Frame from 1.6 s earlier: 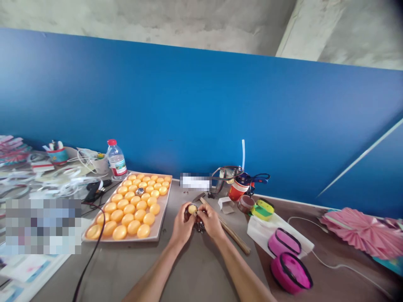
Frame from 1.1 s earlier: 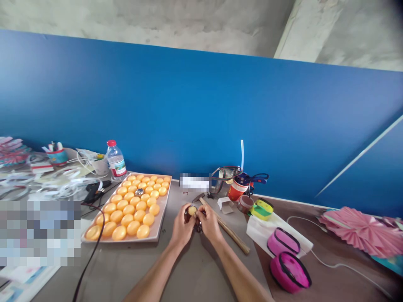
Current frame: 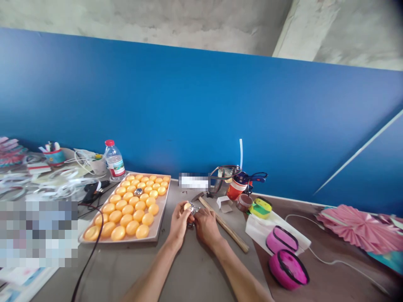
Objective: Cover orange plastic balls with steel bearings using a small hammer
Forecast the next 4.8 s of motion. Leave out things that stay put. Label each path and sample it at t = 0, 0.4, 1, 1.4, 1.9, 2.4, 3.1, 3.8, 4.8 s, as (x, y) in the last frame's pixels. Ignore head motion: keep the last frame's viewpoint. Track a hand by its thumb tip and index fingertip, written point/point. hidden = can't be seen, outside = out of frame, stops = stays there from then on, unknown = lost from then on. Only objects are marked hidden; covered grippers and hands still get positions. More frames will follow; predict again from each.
right hand: (197, 218)/(194, 220) (201, 210)/(197, 213) (200, 210)/(196, 212) (202, 206)/(201, 207) (201, 206)/(201, 206) (197, 210)/(198, 211) (197, 211)/(200, 212) (201, 206)/(201, 208) (194, 223)/(192, 220)

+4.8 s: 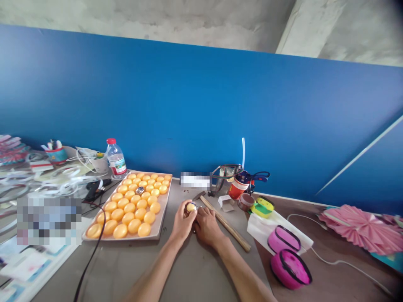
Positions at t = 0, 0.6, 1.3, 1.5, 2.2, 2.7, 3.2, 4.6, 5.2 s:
orange ball partly covered with steel studs: (191, 208) (192, 207) (191, 207) (191, 207) (193, 208) (193, 209) (187, 203) (178, 203) (177, 204)
small hammer with wooden handle: (223, 222) (223, 222) (223, 222) (223, 222) (223, 222) (223, 222) (223, 222) (209, 215) (208, 214)
left hand: (195, 210)/(192, 201) (195, 210)/(192, 202) (196, 209)/(192, 202) (196, 210)/(192, 201) (196, 212)/(193, 204) (196, 214)/(193, 205) (191, 205)/(187, 197) (173, 197)/(179, 203) (172, 198)/(180, 205)
right hand: (195, 222)/(193, 218) (203, 207)/(199, 206) (200, 207)/(200, 208) (200, 208)/(199, 208) (199, 210)/(198, 210) (199, 210)/(200, 212) (211, 206)/(208, 204) (202, 211)/(200, 203) (199, 212)/(197, 214)

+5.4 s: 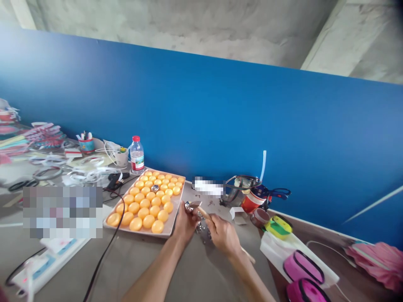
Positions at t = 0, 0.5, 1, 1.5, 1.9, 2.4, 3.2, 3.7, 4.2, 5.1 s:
small hammer with wooden handle: (220, 230) (222, 228) (223, 229) (222, 227) (220, 241) (216, 242) (215, 245) (220, 244) (215, 246) (219, 248)
left hand: (185, 199)/(193, 206) (188, 200)/(196, 208) (185, 198)/(194, 204) (186, 198)/(190, 204) (192, 201)/(194, 199) (188, 200)/(191, 203) (189, 204)/(190, 203) (187, 202)/(191, 203) (184, 202)/(191, 202) (177, 202)/(187, 204)
right hand: (210, 219)/(208, 223) (212, 217)/(212, 223) (212, 217)/(213, 225) (212, 215)/(213, 221) (215, 218)/(211, 219) (212, 234)/(208, 228) (210, 233)/(211, 217) (212, 232)/(213, 215) (209, 234)/(209, 217) (212, 231)/(213, 216)

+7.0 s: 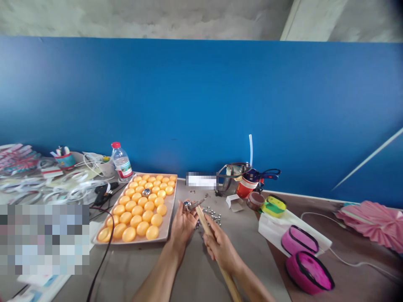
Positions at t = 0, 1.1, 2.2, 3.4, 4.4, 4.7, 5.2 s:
orange ball partly covered with steel studs: (188, 206) (189, 204) (192, 206) (186, 208) (193, 210) (193, 209) (203, 212)
small hammer with wooden handle: (214, 245) (218, 243) (224, 243) (236, 242) (232, 242) stops
left hand: (182, 201)/(187, 203) (187, 202)/(186, 196) (189, 203)/(189, 199) (186, 201)/(186, 202) (193, 204)/(194, 205) (192, 204)/(193, 204) (201, 208)/(204, 201)
right hand: (204, 232)/(204, 213) (209, 227)/(210, 210) (213, 223)/(215, 205) (226, 222)/(223, 209) (219, 227)/(212, 226) (220, 223)/(215, 224) (217, 222)/(218, 223)

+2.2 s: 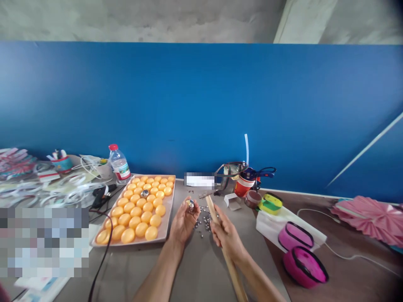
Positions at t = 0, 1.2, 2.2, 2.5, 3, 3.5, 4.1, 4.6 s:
orange ball partly covered with steel studs: (191, 206) (184, 208) (191, 210) (191, 209) (201, 211) (209, 215) stops
small hammer with wooden handle: (222, 241) (235, 240) (230, 240) stops
left hand: (187, 203)/(187, 199) (184, 201)/(184, 203) (191, 204)/(192, 205) (190, 204)/(192, 204) (199, 207)/(202, 201) (208, 215)/(210, 207) stops
right hand: (212, 222)/(213, 205) (225, 221)/(221, 208) (218, 226)/(211, 225) (218, 222)/(213, 223) (215, 221)/(216, 222) (215, 219)/(214, 220) (215, 220)/(214, 222) (216, 220)/(217, 223)

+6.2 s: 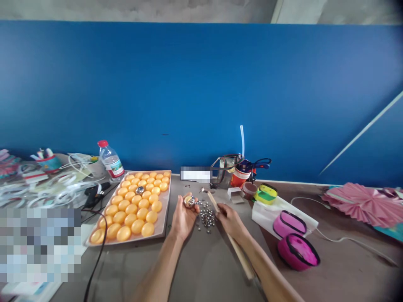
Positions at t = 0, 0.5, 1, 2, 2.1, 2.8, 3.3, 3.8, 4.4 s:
orange ball partly covered with steel studs: (189, 201) (188, 199) (188, 197) (189, 198) (189, 198) (190, 199) (195, 200) (202, 205) (204, 205)
left hand: (183, 195)/(191, 195) (186, 197)/(186, 192) (186, 198)/(185, 192) (184, 196)/(187, 194) (184, 196)/(187, 194) (185, 196)/(190, 195) (191, 198)/(193, 195) (200, 204)/(201, 197) (201, 205)/(203, 197)
right hand: (218, 213)/(214, 209) (210, 218)/(209, 202) (210, 219)/(208, 202) (217, 213)/(215, 199) (220, 214)/(217, 200) (221, 217)/(214, 214) (219, 213)/(216, 214) (212, 211)/(209, 211) (215, 210)/(212, 210)

